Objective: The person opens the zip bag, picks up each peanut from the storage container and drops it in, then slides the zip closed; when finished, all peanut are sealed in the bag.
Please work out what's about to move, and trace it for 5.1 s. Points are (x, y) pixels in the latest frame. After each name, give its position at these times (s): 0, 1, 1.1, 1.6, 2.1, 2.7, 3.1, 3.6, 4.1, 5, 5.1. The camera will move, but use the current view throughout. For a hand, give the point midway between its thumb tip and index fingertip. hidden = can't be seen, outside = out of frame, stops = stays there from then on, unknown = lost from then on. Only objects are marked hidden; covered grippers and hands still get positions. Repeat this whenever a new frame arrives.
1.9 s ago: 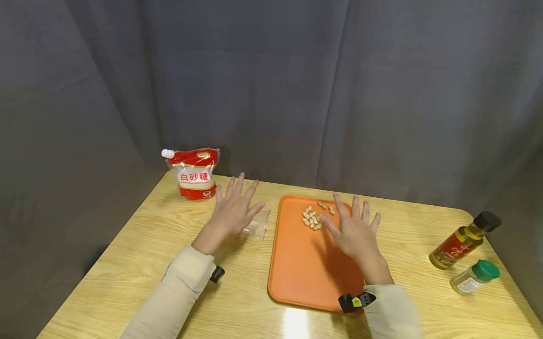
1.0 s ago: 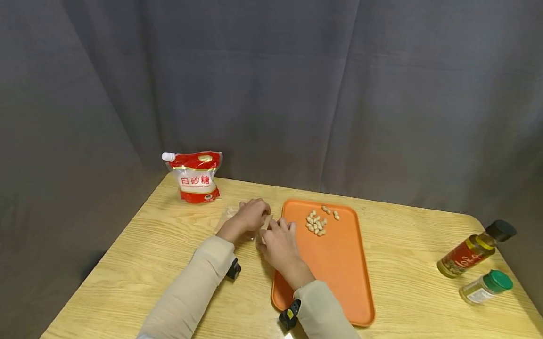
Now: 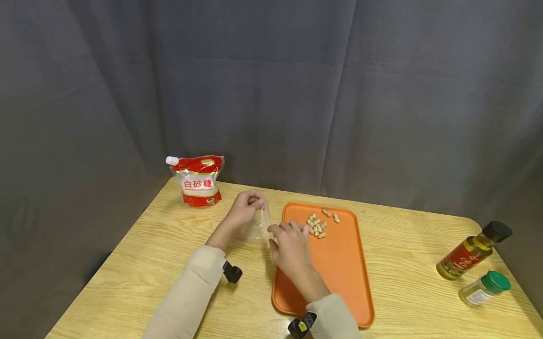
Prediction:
left hand: (266, 200) (262, 199) (263, 203) (265, 207) (266, 211) (265, 215) (261, 217) (255, 216) (246, 219) (273, 219) (273, 218)
right hand: (270, 233) (271, 221) (272, 220) (270, 219) (266, 215) (266, 220) (269, 220) (276, 221) stops

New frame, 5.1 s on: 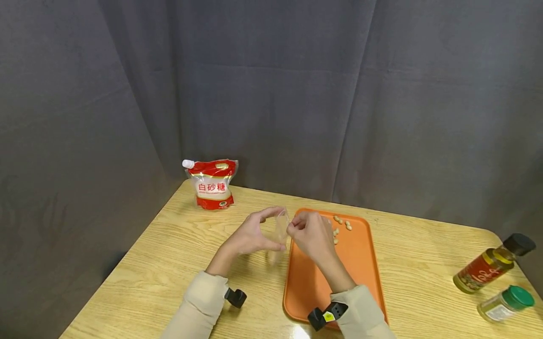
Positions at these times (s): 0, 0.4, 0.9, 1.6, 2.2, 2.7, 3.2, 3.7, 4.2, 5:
peanut in shell: hidden hidden hidden hidden (333, 241) (334, 242) (334, 241) (328, 229) (297, 212) (286, 217)
right hand: (291, 223) (290, 224) (292, 223) (309, 214) (328, 237) (330, 238) (330, 238) (324, 226) (295, 210) (280, 214)

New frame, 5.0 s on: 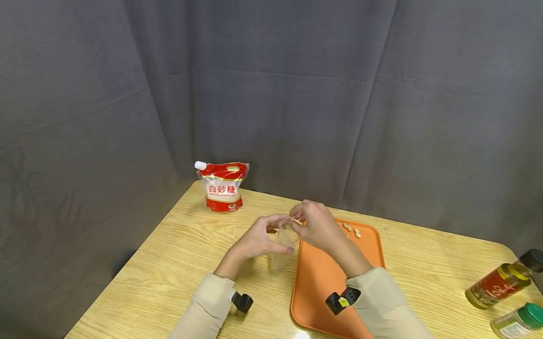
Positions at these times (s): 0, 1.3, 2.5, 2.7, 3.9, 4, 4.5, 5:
peanut in shell: hidden hidden (327, 241) (326, 241) (313, 220) (311, 219) (299, 222) (292, 224)
right hand: (290, 218) (323, 230) (328, 239) (328, 237) (306, 215) (304, 215) (292, 218) (286, 219)

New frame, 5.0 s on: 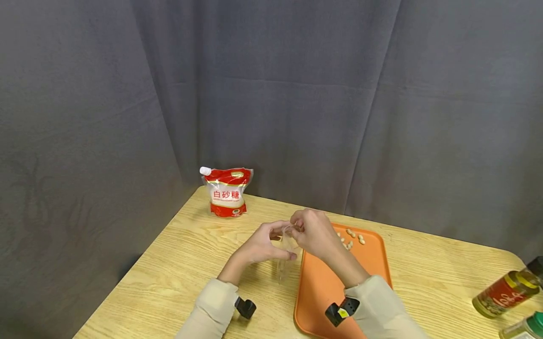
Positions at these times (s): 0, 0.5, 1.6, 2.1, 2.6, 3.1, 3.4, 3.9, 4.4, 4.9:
peanut in shell: hidden hidden hidden hidden (338, 246) (340, 247) (340, 247) (340, 245) (338, 238) (332, 228)
right hand: (290, 224) (290, 225) (328, 229) (335, 240) (335, 245) (338, 246) (338, 245) (337, 241) (333, 231) (328, 224)

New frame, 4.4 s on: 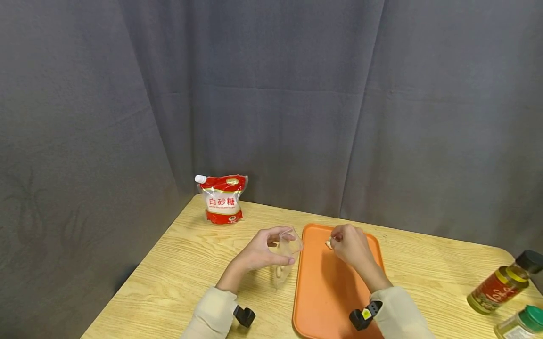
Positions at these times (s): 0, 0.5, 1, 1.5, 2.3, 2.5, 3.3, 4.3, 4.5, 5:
peanut in shell: (333, 240) (327, 231) (317, 224) (296, 231) (289, 235) hidden hidden hidden hidden hidden
right hand: (329, 234) (323, 227) (314, 222) (296, 228) (290, 230) (290, 231) (321, 223) (337, 245) (342, 246) (341, 247)

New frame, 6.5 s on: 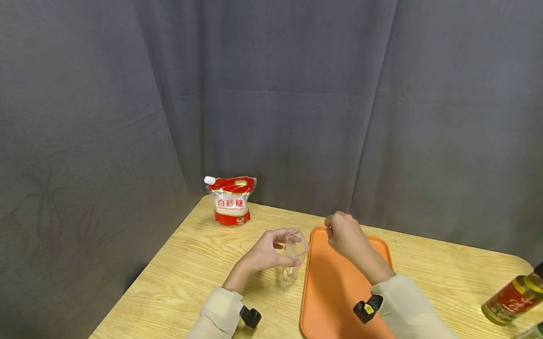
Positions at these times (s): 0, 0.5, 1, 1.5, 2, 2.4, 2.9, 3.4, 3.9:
peanut in shell: (329, 229) (308, 227) (301, 231) (298, 235) hidden hidden hidden hidden hidden
right hand: (329, 229) (305, 223) (297, 227) (292, 231) (315, 222) (340, 228) (351, 241) (356, 247) (357, 246)

